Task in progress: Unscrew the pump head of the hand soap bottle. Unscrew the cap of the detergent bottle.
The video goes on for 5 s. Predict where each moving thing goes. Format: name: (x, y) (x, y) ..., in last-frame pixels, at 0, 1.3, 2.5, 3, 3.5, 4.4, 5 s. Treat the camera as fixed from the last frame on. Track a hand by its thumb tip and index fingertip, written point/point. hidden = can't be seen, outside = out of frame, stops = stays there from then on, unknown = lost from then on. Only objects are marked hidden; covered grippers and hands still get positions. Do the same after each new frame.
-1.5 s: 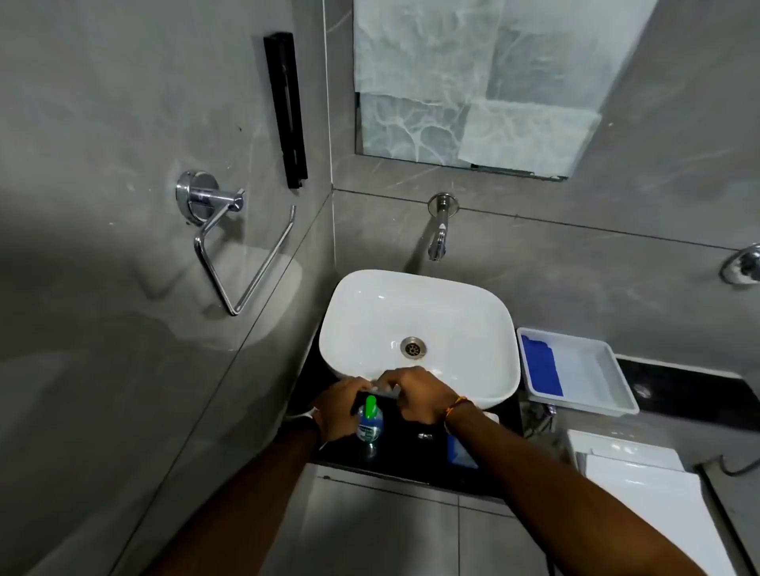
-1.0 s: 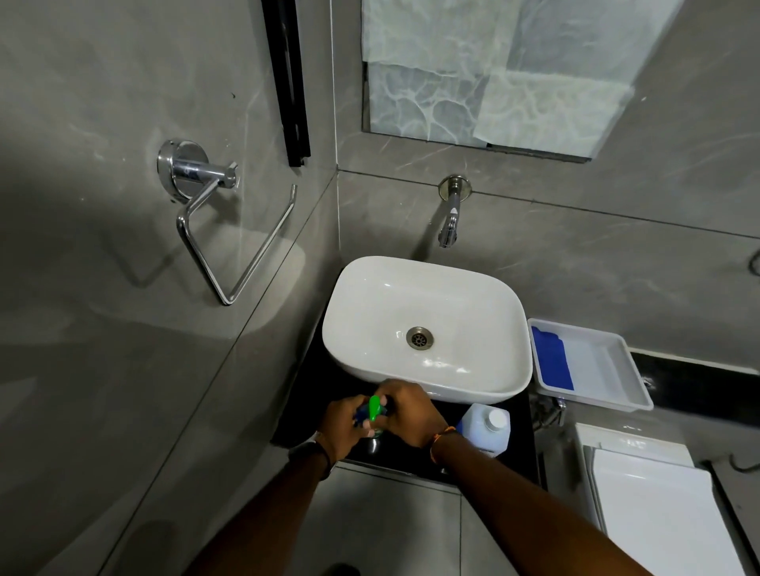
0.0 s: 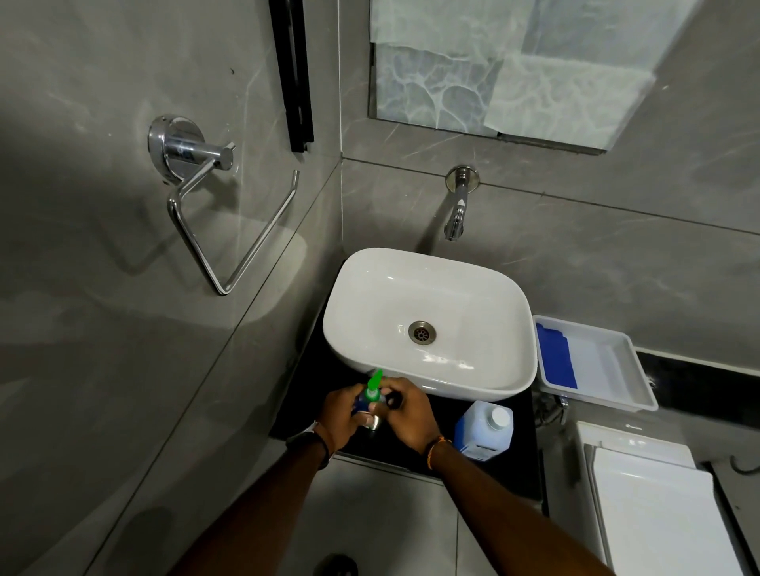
green pump head with tube: (374, 386) (378, 388) (399, 405) (396, 410) (403, 413) stops
translucent blue detergent bottle: (483, 431) (483, 431) (483, 431) (483, 431) (483, 431) (499, 436) (500, 435)
left hand: (368, 420)/(371, 396) (359, 407)/(365, 393) (356, 410)/(364, 386) (354, 411)/(363, 383) (337, 423)/(342, 393) (494, 425)/(503, 399) (502, 423)/(491, 406)
right hand: (371, 411)/(374, 391) (374, 409)/(376, 386) (398, 423)/(402, 413) (411, 414)/(405, 402) (422, 438)/(427, 426) (490, 458)/(496, 407) (482, 449)/(498, 411)

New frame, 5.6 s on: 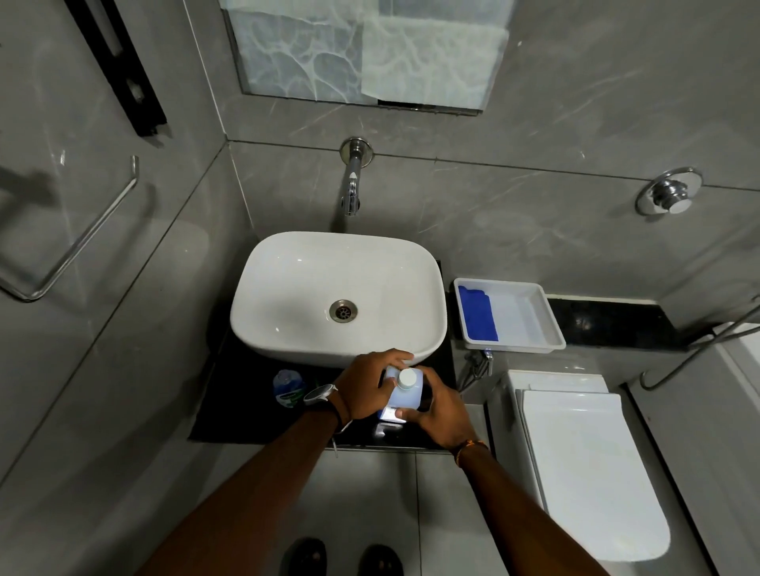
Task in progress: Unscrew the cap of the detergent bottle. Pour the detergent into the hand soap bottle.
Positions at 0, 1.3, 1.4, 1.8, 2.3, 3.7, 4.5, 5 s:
clear hand soap bottle: (287, 387) (287, 387) (287, 387) (287, 387) (287, 387) (330, 272) (315, 308) (316, 322)
translucent blue detergent bottle: (403, 394) (404, 393) (405, 392) (406, 392) (403, 393) (393, 228) (379, 265) (376, 281)
small white bottle cap: (407, 378) (358, 402) (359, 404) stops
left hand: (393, 377)/(408, 355) (361, 413)/(364, 395) (360, 412)/(363, 399) (355, 431)/(358, 413) (288, 415)/(268, 376) (333, 277)/(322, 234) (321, 318)/(313, 275) (319, 336)/(313, 296)
right hand: (393, 410)/(410, 371) (398, 411)/(413, 374) (399, 411)/(413, 374) (400, 413)/(413, 375) (395, 413)/(409, 375) (385, 269)/(404, 190) (384, 305)/(379, 232) (394, 320)/(372, 256)

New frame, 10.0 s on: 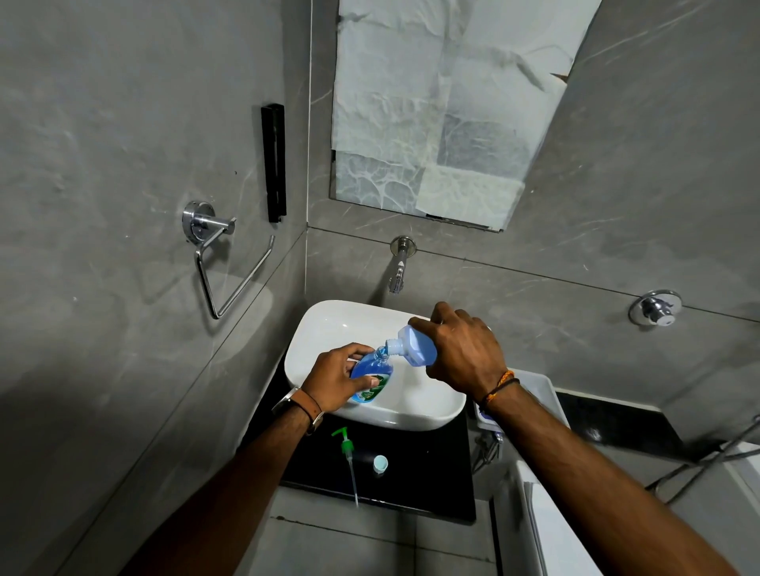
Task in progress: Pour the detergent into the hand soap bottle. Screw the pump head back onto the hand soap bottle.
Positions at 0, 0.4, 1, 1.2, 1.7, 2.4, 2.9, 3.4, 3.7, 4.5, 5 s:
clear hand soap bottle: (370, 375) (370, 375) (369, 375) (369, 374) (370, 372) (372, 372) (370, 371) (370, 372) (372, 370) (346, 402) (320, 426)
translucent blue detergent bottle: (414, 346) (414, 344) (413, 343) (413, 343) (413, 341) (413, 340) (411, 339) (413, 340) (415, 342) (435, 414) (426, 439)
left hand: (378, 383)/(372, 355) (376, 381)/(371, 354) (377, 382)/(371, 354) (377, 381)/(370, 355) (376, 379)/(371, 352) (378, 378)/(371, 352) (377, 376)/(372, 350) (376, 377)/(371, 351) (378, 374)/(373, 349) (347, 410)/(344, 385) (319, 438)/(318, 413)
right hand: (429, 363)/(414, 322) (428, 361)/(412, 320) (426, 360)/(412, 321) (427, 361)/(413, 323) (427, 357)/(412, 320) (426, 355)/(411, 316) (423, 354)/(410, 314) (425, 359)/(412, 317) (421, 370)/(417, 321) (433, 433)/(446, 399) (426, 468)/(438, 435)

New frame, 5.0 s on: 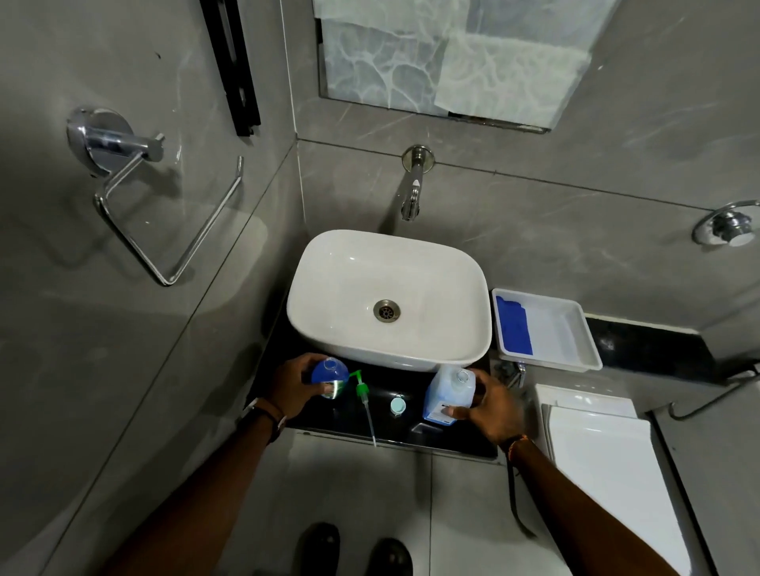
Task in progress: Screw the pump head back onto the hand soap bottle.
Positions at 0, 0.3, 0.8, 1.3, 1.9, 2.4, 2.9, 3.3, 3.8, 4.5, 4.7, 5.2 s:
green pump head with tube: (362, 388) (362, 388) (362, 388) (357, 379) (370, 351) (356, 326) (339, 359) (334, 376) stops
left hand: (330, 391)/(327, 364) (328, 402)/(326, 373) (328, 407)/(328, 375) (318, 407)/(320, 374) (326, 403)/(327, 374) stops
right hand: (448, 418)/(460, 381) (445, 417)/(456, 380) (440, 437)/(460, 436) (356, 390)/(361, 377) (364, 367)/(366, 353) (347, 338)/(352, 324) (342, 372)/(334, 360) (337, 386)/(329, 378) (331, 389)/(333, 375) (326, 394)/(334, 376) (332, 393)/(325, 368) (331, 387)/(327, 369)

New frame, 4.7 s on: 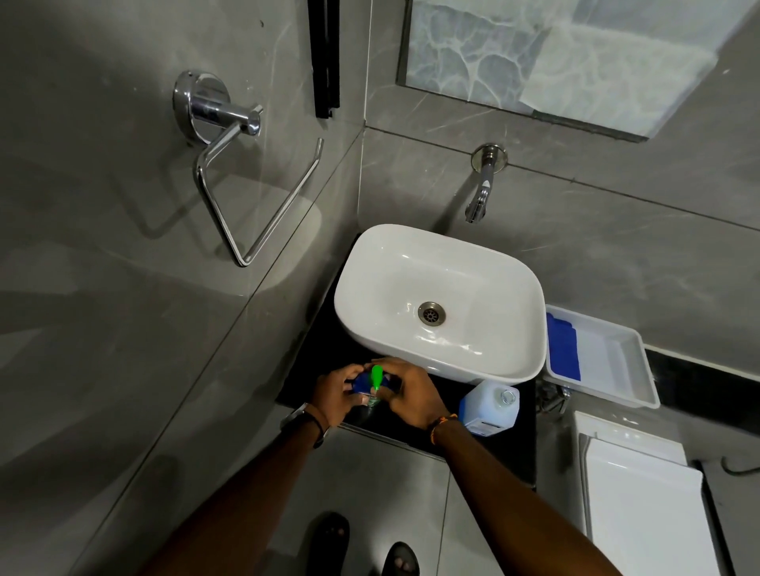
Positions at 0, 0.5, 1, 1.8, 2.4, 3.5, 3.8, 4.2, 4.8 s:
clear hand soap bottle: (367, 388) (367, 388) (368, 388) (319, 367) (306, 358) stops
green pump head with tube: (376, 376) (373, 373) (369, 374) (321, 352) (307, 342) (307, 337) stops
left hand: (363, 403)/(362, 372) (364, 401)/(362, 370) (362, 399)/(364, 369) (325, 360)/(319, 354) (303, 362)/(292, 349) (302, 363)/(297, 356) (301, 365)/(298, 358) (303, 367)/(298, 360) (343, 415)/(336, 411)
right hand: (374, 392)/(369, 366) (373, 386)/(370, 367) (371, 374)/(361, 363) (337, 351)/(314, 348) (319, 335)/(300, 331) (318, 333)/(299, 328) (321, 336)/(299, 330) (321, 336)/(302, 321) (372, 412)/(380, 401)

